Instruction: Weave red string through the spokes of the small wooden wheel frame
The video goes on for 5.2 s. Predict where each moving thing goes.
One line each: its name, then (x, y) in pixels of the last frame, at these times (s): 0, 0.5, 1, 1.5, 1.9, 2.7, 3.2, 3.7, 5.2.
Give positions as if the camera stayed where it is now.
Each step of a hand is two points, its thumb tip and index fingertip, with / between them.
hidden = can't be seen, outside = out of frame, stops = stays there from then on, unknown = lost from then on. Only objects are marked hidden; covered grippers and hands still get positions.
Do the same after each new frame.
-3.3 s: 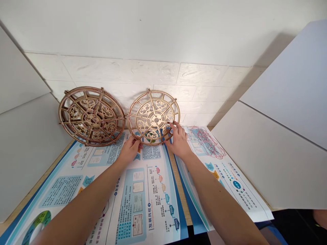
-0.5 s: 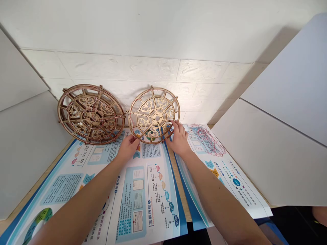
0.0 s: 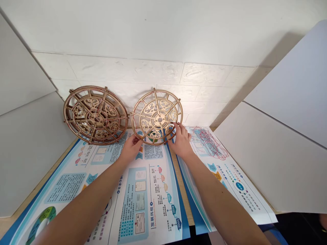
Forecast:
right hand: (171, 140)/(174, 123) (171, 140)/(174, 123) (170, 139)/(174, 124) (171, 140)/(174, 124) (171, 139)/(174, 124) (172, 139)/(175, 124) (169, 140)/(173, 124) (168, 141)/(173, 124) (176, 134)/(185, 121)

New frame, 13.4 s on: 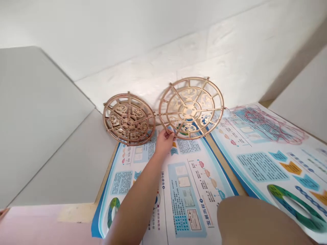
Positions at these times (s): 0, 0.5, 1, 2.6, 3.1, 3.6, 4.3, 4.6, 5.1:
small wooden wheel frame: (191, 109) (190, 109) (188, 109) (190, 110) (192, 110) (191, 110) (197, 112) (196, 114) (193, 113)
red string: (168, 134) (140, 151) (175, 136) (191, 140) (191, 139) (191, 138) (183, 137) (185, 135) (184, 138)

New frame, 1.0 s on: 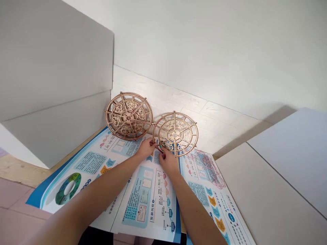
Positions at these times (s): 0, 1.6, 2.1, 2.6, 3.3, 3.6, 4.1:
small wooden wheel frame: (176, 134) (176, 136) (177, 136) (177, 136) (181, 139) stops
red string: (157, 147) (166, 156) (166, 155) (167, 155) (163, 150) stops
right hand: (160, 155)/(159, 149) (166, 155)/(162, 154) (166, 155)/(162, 153) (166, 154)/(163, 153) (169, 152)/(167, 154) (172, 150)/(171, 155) (169, 152)/(170, 159)

